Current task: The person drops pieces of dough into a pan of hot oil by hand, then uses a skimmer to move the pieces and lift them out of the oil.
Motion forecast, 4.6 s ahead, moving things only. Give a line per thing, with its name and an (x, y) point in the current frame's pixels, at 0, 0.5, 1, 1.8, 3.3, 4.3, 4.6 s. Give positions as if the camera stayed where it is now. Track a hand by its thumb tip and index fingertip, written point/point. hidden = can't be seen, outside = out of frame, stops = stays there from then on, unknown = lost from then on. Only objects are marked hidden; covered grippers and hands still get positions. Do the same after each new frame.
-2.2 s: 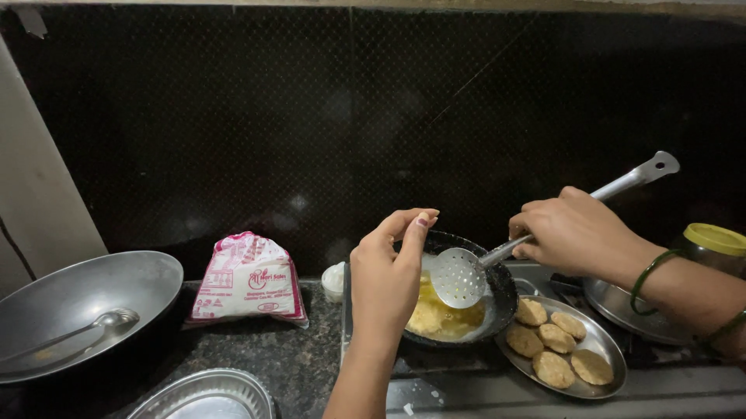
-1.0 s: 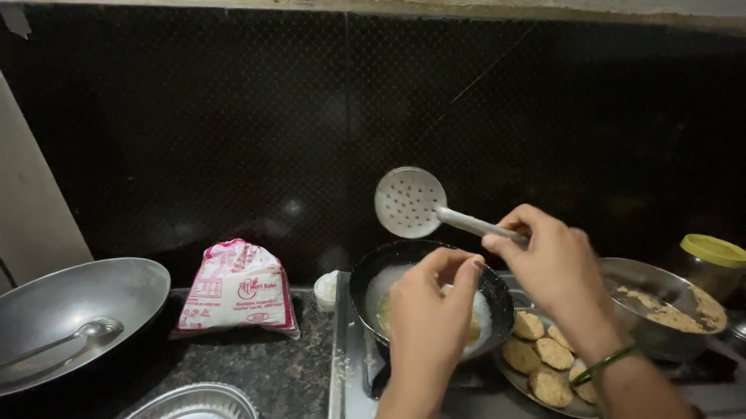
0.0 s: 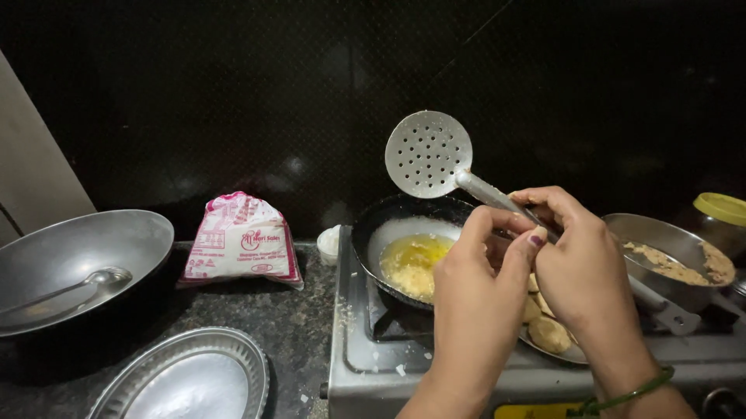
perforated steel skimmer: (487, 194) (491, 198) (488, 201) (488, 205) (514, 199) stops
left hand: (538, 238)/(530, 229) (547, 244)/(541, 240) (543, 246)/(538, 246) (544, 248)/(538, 246) (415, 183)/(416, 180) stops
right hand: (533, 230)/(522, 199) (540, 240)/(527, 206) (538, 242)/(520, 210) (537, 246)/(520, 212) (540, 225)/(546, 208) stops

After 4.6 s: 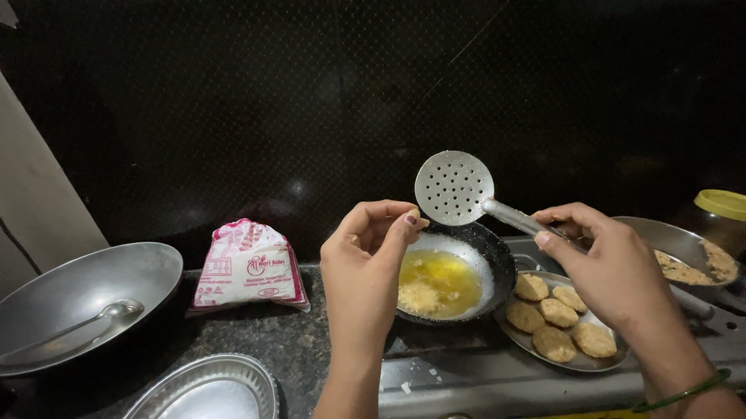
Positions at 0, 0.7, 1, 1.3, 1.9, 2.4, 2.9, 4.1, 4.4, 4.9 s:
perforated steel skimmer: (511, 216) (511, 220) (511, 222) (509, 223) (508, 228) (506, 234) (498, 261) (480, 276) (476, 276) (460, 275)
round golden dough patty: (418, 298) (418, 298) (418, 298) (418, 298) (418, 298) (418, 298) (418, 298) (417, 300) (415, 300) (401, 294)
right hand: (539, 242)/(543, 223) (538, 243)/(543, 226) (538, 245)/(544, 230) (540, 248)/(545, 232) (538, 252)/(541, 238) (537, 256)/(539, 244) (521, 267)/(513, 259) (499, 280)/(496, 270) (496, 281)/(492, 271) (481, 281)/(476, 268)

